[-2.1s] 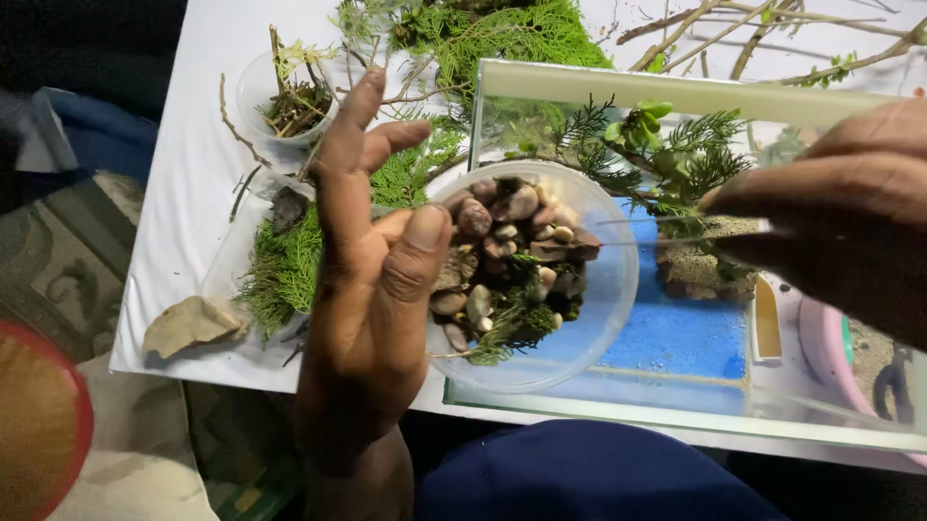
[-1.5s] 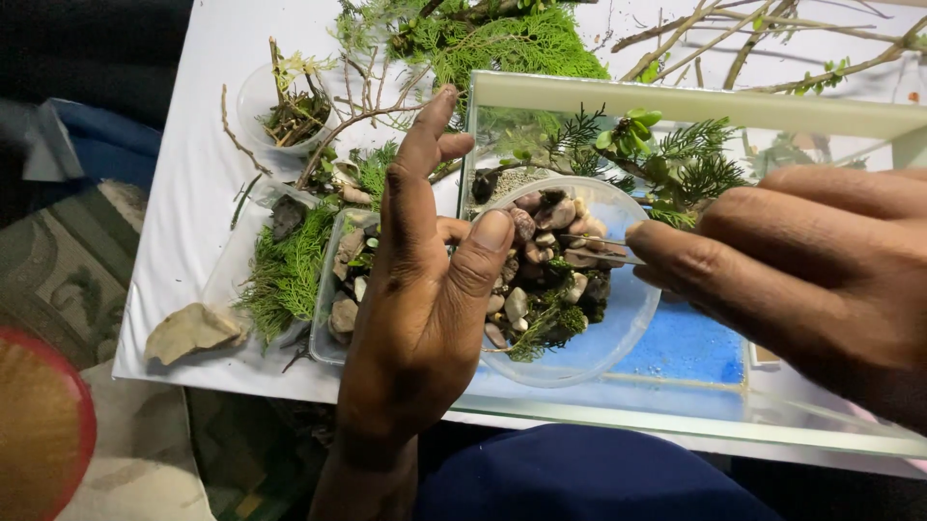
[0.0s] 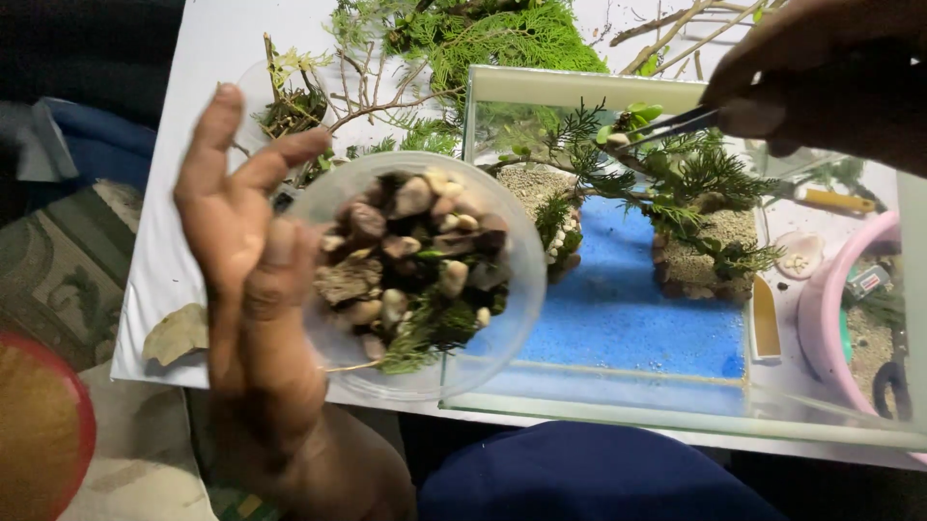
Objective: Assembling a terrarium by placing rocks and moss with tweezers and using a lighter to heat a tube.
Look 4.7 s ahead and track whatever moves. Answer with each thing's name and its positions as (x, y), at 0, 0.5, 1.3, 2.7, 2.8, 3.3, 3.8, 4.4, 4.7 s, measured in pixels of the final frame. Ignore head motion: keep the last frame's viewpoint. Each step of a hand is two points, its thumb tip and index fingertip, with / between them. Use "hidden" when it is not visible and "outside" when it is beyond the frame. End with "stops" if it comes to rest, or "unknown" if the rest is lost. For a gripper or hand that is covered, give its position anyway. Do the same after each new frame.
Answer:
round clear plastic tub of pebbles: (417, 275) (352, 265) (364, 269) (368, 272) stops
small cream pebble: (466, 223) (403, 216) (411, 220) (413, 224) stops
dark green moss clump: (455, 321) (404, 307) (410, 309) (412, 310) stops
left hand: (296, 234)/(224, 100) (234, 241)/(165, 130) (249, 235)/(190, 137) (257, 233)/(196, 136) (257, 235)/(196, 137) (260, 237)/(195, 136) (258, 234)/(193, 135) (267, 237)/(196, 130) (257, 241)/(190, 136)

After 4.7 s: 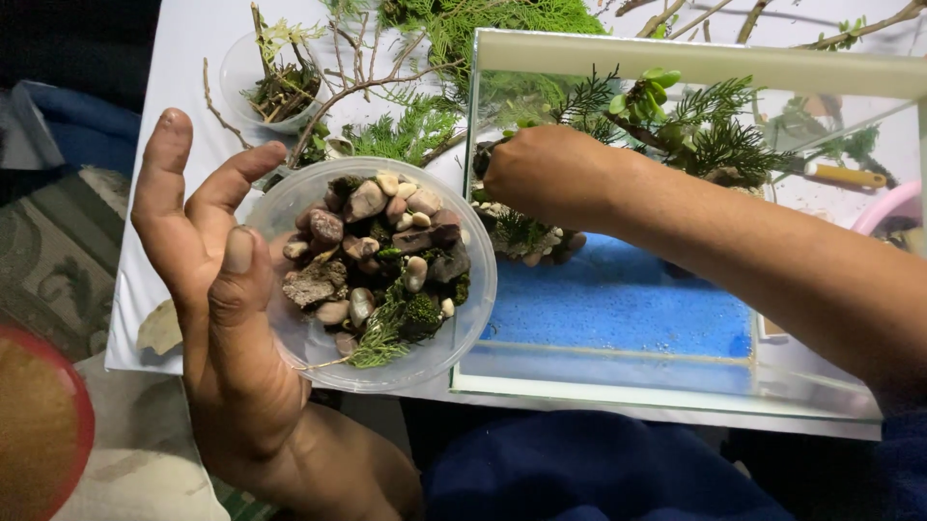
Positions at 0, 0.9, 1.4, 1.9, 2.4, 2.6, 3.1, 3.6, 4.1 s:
round clear plastic tub of pebbles: (374, 272) (380, 276) (401, 266) (546, 262) (584, 255) (585, 255) (583, 254) (558, 255) (354, 259)
metal tweezers: hidden hidden (542, 213) (740, 189) (677, 216) (667, 219) (657, 213) (689, 201) (668, 169)
small cream pebble: (422, 220) (425, 223) (452, 212) (589, 215) (624, 208) (626, 208) (602, 209) (627, 206) (619, 175)
dark green moss clump: (420, 314) (424, 316) (446, 309) (563, 306) (602, 294) (605, 295) (600, 293) (578, 300) (417, 299)
left hand: (253, 238)/(173, 120) (262, 239)/(182, 123) (272, 236)/(185, 95) (442, 203)/(381, 61) (511, 198)/(433, 56) (520, 202)/(443, 65) (519, 202)/(440, 63) (463, 204)/(390, 59) (217, 235)/(124, 100)
right hand: (516, 179)/(531, 193) (520, 171)/(534, 194) (572, 201)/(628, 207) (812, 231)/(773, 167) (727, 259)/(715, 211) (701, 245)/(703, 207) (694, 244)/(679, 198) (743, 196)/(727, 163) (692, 170)/(683, 153)

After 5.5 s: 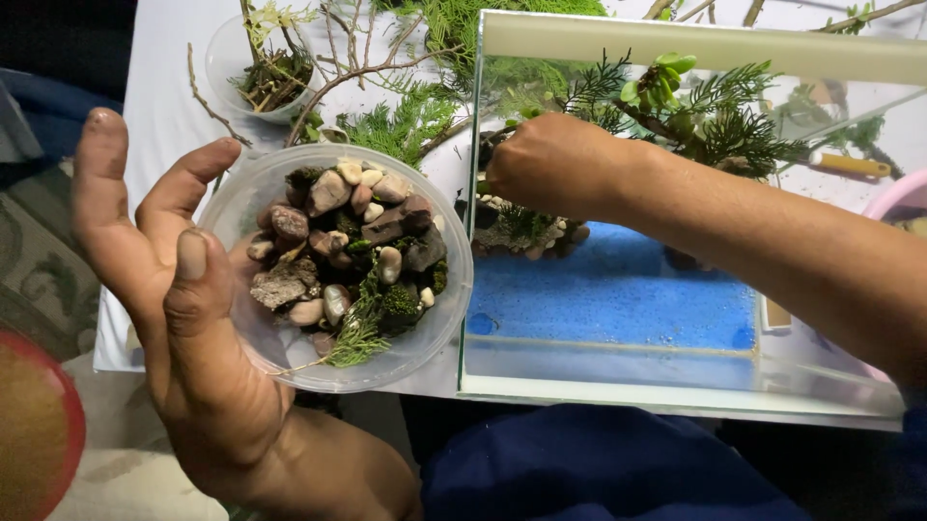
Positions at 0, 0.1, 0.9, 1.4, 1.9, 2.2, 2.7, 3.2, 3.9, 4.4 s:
left hand: (204, 251)/(96, 129) (201, 252)/(95, 131) (183, 249)/(86, 131) (200, 251)/(105, 131) (209, 252)/(113, 130) (218, 238)/(117, 123) (221, 242)/(120, 126) (222, 239)/(121, 124) stops
right hand: (515, 176)/(530, 189) (515, 178)/(528, 189) (528, 160)/(533, 179) (528, 163)/(531, 178) (541, 166)/(540, 182) (527, 164)/(529, 180) (537, 163)/(530, 181) (537, 164)/(539, 176) (517, 163)/(529, 177) (533, 163)/(539, 178)

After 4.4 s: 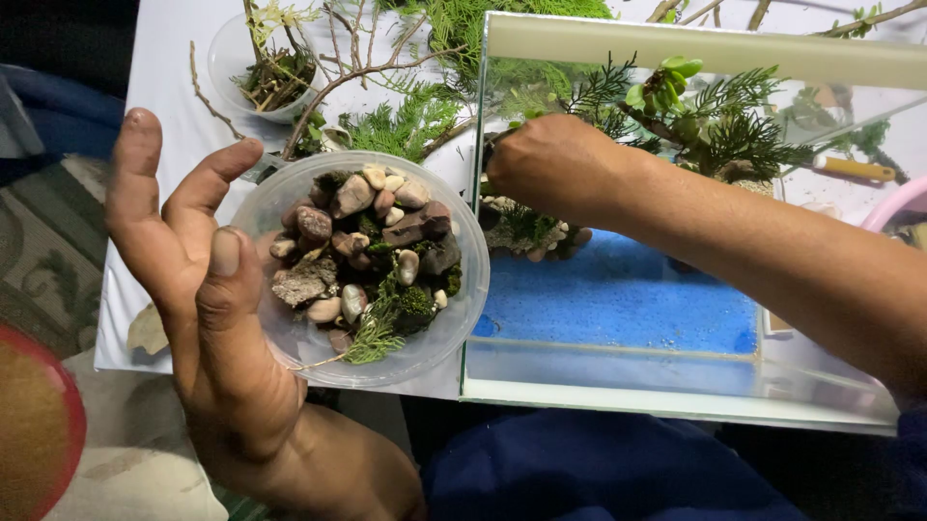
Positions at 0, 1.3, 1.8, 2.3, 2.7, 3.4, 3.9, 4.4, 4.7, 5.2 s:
round clear plastic tub of pebbles: (358, 268) (348, 262) (342, 258) (351, 282) (353, 272) (355, 245) (597, 217) (699, 218) (687, 218) (679, 227)
metal tweezers: hidden hidden hidden (897, 226) (898, 219) (900, 207) (810, 196) (755, 183) (738, 203) (743, 240)
dark green moss clump: (416, 305) (403, 299) (395, 289) (396, 309) (397, 293) (417, 270) (617, 263) (704, 266) (691, 265) (686, 272)
left hand: (236, 242)/(131, 127) (221, 236)/(115, 124) (222, 234)/(140, 138) (260, 254)/(192, 177) (259, 248)/(200, 182) (280, 255)/(218, 156) (490, 165)/(437, 17) (632, 157)/(590, 18) (619, 158)/(573, 17) (598, 166)/(551, 31)
right hand: (539, 166)/(545, 180) (528, 172)/(555, 195) (658, 232)/(653, 212) (835, 268)/(830, 235) (283, 251)/(249, 185) (908, 230)/(891, 186) (869, 206)/(832, 164) (817, 232)/(770, 155) (785, 245)/(753, 180) (789, 272)/(763, 217)

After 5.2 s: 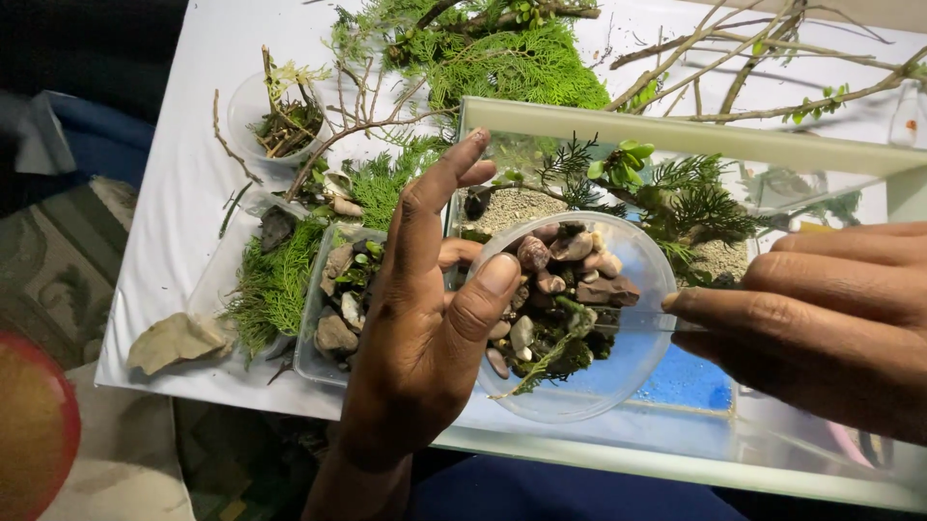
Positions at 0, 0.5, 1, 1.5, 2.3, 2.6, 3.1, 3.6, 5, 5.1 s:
round clear plastic tub of pebbles: (571, 316) (571, 317) (566, 312) (560, 311) (562, 304) (566, 304) (527, 303) (269, 262) (322, 277) (322, 277)
metal tweezers: (655, 318) (650, 302) (605, 326) (578, 311) (565, 292) (596, 254) (641, 229) (692, 190) (621, 242) (614, 251)
dark green moss clump: (574, 355) (572, 361) (569, 358) (569, 356) (566, 352) (540, 272) (576, 234) (624, 187) (562, 252) (557, 259)
left hand: (497, 265)/(478, 144) (502, 275)/(479, 152) (505, 280)/(476, 161) (505, 277)/(475, 157) (494, 263)/(458, 143) (482, 259)/(452, 140) (416, 272)/(387, 135) (165, 279)/(142, 201) (323, 300)/(294, 244) (398, 310)/(398, 249)
right hand: (692, 351)/(671, 300) (688, 327)/(674, 284) (651, 357)/(626, 304) (631, 327)/(593, 284) (619, 319)/(586, 277) (628, 273)/(615, 239) (679, 231)/(647, 219) (745, 192)/(703, 178) (659, 244)/(634, 232) (649, 256)/(625, 240)

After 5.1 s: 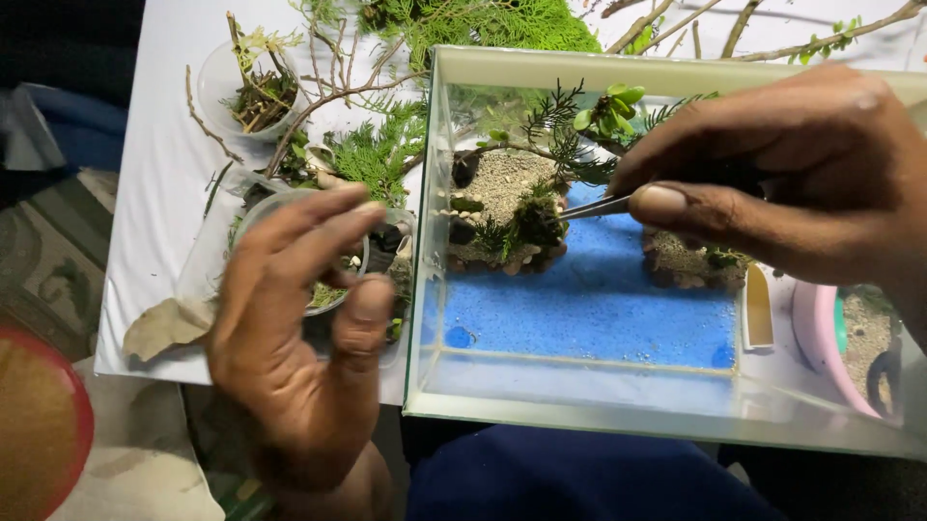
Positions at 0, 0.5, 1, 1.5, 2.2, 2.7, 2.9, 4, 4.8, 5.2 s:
metal tweezers: (600, 207) (577, 231) (582, 193) (572, 196) (554, 184) (558, 194) (551, 232) hidden hidden hidden
dark green moss clump: (539, 220) (524, 239) (521, 211) (505, 176) (505, 171) (502, 184) (499, 228) hidden hidden hidden
left hand: (364, 280)/(364, 217) (528, 251)/(527, 204) (516, 207)/(524, 181) (495, 166)/(499, 127) (501, 169)/(499, 113) (451, 162)/(441, 74) (412, 158)/(415, 84) (428, 171)/(427, 99) stops
right hand: (637, 210)/(612, 195) (619, 235)/(601, 205) (623, 209)/(615, 170) (607, 226)/(594, 182) (594, 218)/(594, 179) (598, 226)/(589, 191) (579, 251)/(585, 228) (495, 259)/(512, 267) (501, 256)/(491, 269) (513, 249)/(501, 271)

